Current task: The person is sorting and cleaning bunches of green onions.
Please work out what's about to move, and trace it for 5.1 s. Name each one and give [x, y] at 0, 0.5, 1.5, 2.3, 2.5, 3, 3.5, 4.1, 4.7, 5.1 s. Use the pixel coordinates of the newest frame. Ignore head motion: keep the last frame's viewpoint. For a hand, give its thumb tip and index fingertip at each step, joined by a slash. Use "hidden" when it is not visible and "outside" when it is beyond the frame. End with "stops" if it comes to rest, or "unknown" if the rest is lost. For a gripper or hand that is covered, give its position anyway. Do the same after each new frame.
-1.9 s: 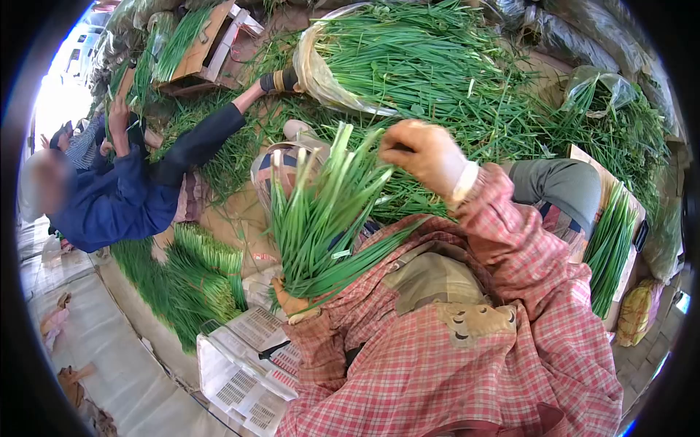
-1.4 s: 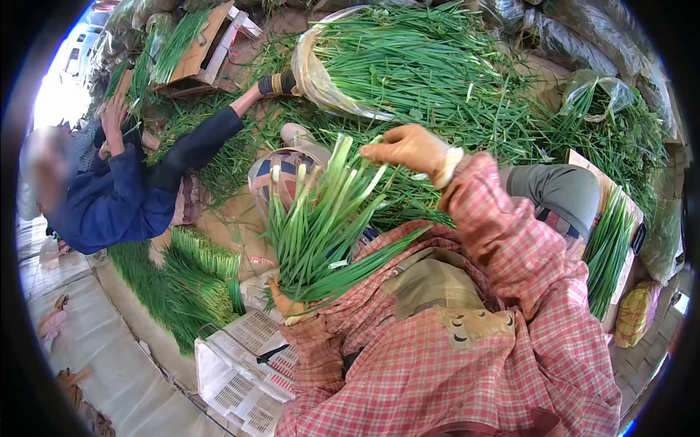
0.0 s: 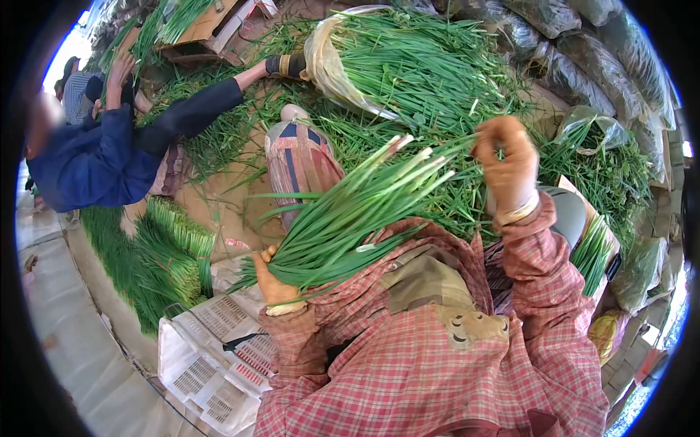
bunch of green onions: [341, 222] [332, 223] [313, 231] [303, 231] [302, 226] [303, 229] [306, 217] [305, 222] [310, 220] [306, 215]
left hand: [252, 253]/[265, 262] [240, 261]/[256, 267] [223, 274]/[241, 284] [208, 269]/[227, 272] [189, 254]/[208, 260] [192, 252]/[206, 262] [242, 261]/[243, 264] [261, 265]/[250, 268] [242, 268]/[248, 272] [246, 263]/[250, 262]
right hand: [481, 140]/[483, 137] [465, 133]/[471, 105] [371, 203]/[381, 203] [380, 178]/[385, 198] [418, 209]/[418, 198] [463, 195]/[454, 192] [508, 189]/[512, 169] [404, 232]/[400, 228] [522, 169]/[513, 173] [387, 203]/[373, 162]

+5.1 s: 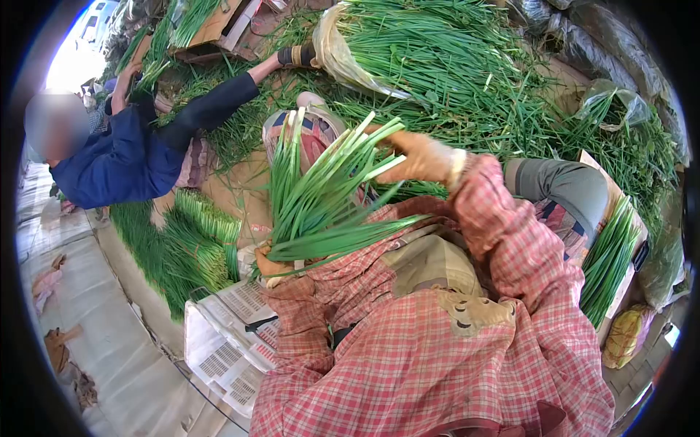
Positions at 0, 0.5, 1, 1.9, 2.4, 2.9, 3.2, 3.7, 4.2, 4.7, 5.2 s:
bunch of green onions: [319, 197] [321, 194] [324, 198] [307, 207] [438, 181] [591, 144] [544, 186] [499, 181] [520, 194] [510, 213] [513, 207]
left hand: [261, 244]/[265, 242] [271, 245]/[265, 246] [249, 247]/[257, 252] [200, 253]/[217, 260] [445, 358]/[442, 332] [344, 156]/[345, 135] [488, 110]/[490, 90] [511, 162]/[495, 105] [524, 150]/[535, 126] [490, 132]/[500, 126] [511, 146]/[516, 132]
right hand: [383, 178]/[369, 137] [464, 130]/[463, 119] [532, 130]/[535, 127] [460, 215]/[454, 204] [453, 122]/[385, 119] [590, 207]/[564, 181] [538, 254]/[527, 228] [480, 236]/[514, 168] [590, 50]/[537, 27] [462, 119]/[444, 106] [521, 221]/[528, 211]

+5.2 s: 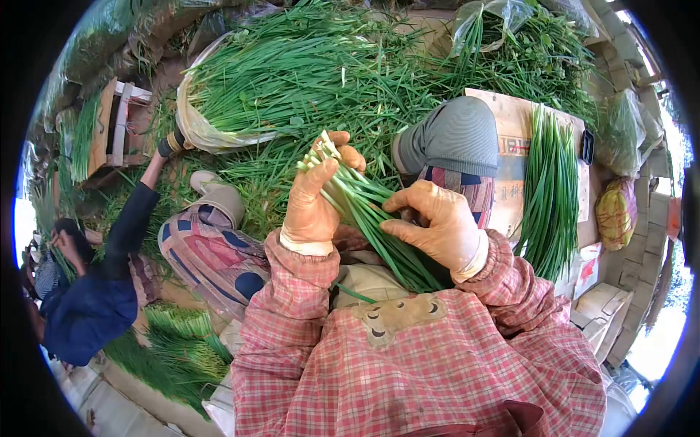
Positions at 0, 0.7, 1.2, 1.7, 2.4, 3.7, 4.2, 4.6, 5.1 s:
bunch of green onions: [372, 219] [325, 188] [137, 161] [413, 97] [307, 128] [259, 135] [267, 128] [236, 152] [240, 137]
left hand: [331, 163]/[344, 136] [168, 153]/[178, 179] [82, 166]/[84, 165] [420, 308]/[423, 259] [349, 250]/[352, 239] [302, 260]/[314, 240] [316, 259]/[315, 256] [277, 265]/[299, 246] [288, 254]/[302, 233]
right hand: [391, 225]/[394, 210] [506, 183]/[494, 187] [365, 243]/[319, 247] [386, 155]/[368, 122] [407, 162]/[399, 148] [494, 80]/[495, 63] [257, 39]/[265, 45] outside [372, 265]/[331, 234]

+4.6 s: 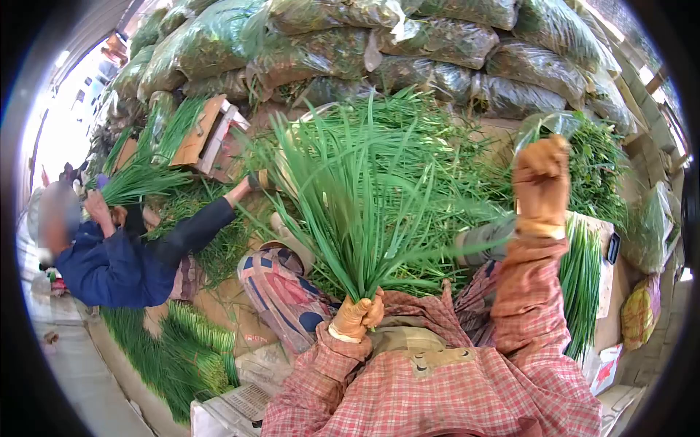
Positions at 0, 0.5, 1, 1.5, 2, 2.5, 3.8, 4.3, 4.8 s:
bunch of green onions: [355, 213] [357, 203] [406, 201] [383, 185] [611, 324] [578, 277] hidden hidden hidden
left hand: [363, 301]/[379, 293] [369, 297]/[380, 287] [400, 310]/[411, 296] [376, 244]/[397, 249] [567, 341]/[566, 333] [565, 223]/[562, 216] [283, 201]/[286, 198] [282, 182]/[281, 181] [279, 188]/[279, 188]
right hand: [565, 148]/[557, 148] [446, 300]/[433, 274] [534, 268]/[523, 232] [525, 240]/[544, 193] [586, 325]/[588, 302] [595, 267]/[614, 257] [309, 195]/[300, 165] [305, 193]/[292, 170] [303, 177]/[303, 166]

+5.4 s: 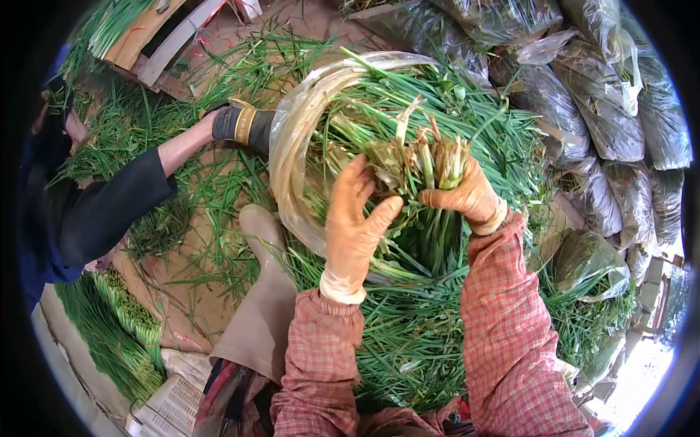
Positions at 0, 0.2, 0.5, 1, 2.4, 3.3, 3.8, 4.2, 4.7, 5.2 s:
bunch of green onions with muddy stems: [427, 191] [428, 196] [451, 202] [629, 172] outside hidden hidden hidden hidden hidden
left hand: [400, 204]/[361, 159] [427, 213]/[402, 167] [456, 242]/[452, 194] [395, 261]/[405, 229] outside outside unknown
right hand: [422, 201]/[415, 147] [422, 210]/[431, 123] [429, 219]/[435, 138] unknown

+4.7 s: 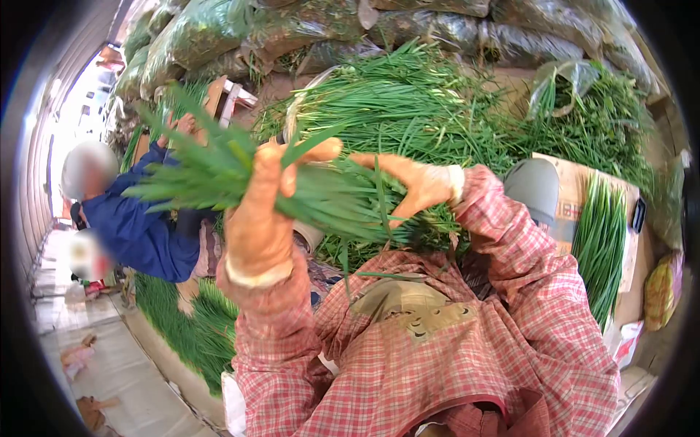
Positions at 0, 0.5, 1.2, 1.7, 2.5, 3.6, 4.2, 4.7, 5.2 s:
bunch of green onions with muddy stems: [290, 191] [318, 190] [265, 268] [274, 282] [236, 298] [257, 301] [273, 279] [263, 293] [290, 285]
left hand: [252, 152]/[275, 188] [257, 147]/[270, 125] [156, 285]/[169, 246] [148, 324]/[164, 338] [121, 348]/[124, 339] [181, 378]/[195, 370] [175, 356]/[199, 353] [148, 358]/[175, 368] [138, 294]/[155, 305]
right hand: [394, 221]/[362, 158] [438, 165]/[443, 133] [310, 263]/[286, 200] [371, 212]/[363, 211] [414, 201]/[408, 199] [296, 236]/[301, 225] [362, 199]/[370, 204] [432, 186]/[435, 167] [307, 218]/[307, 257]

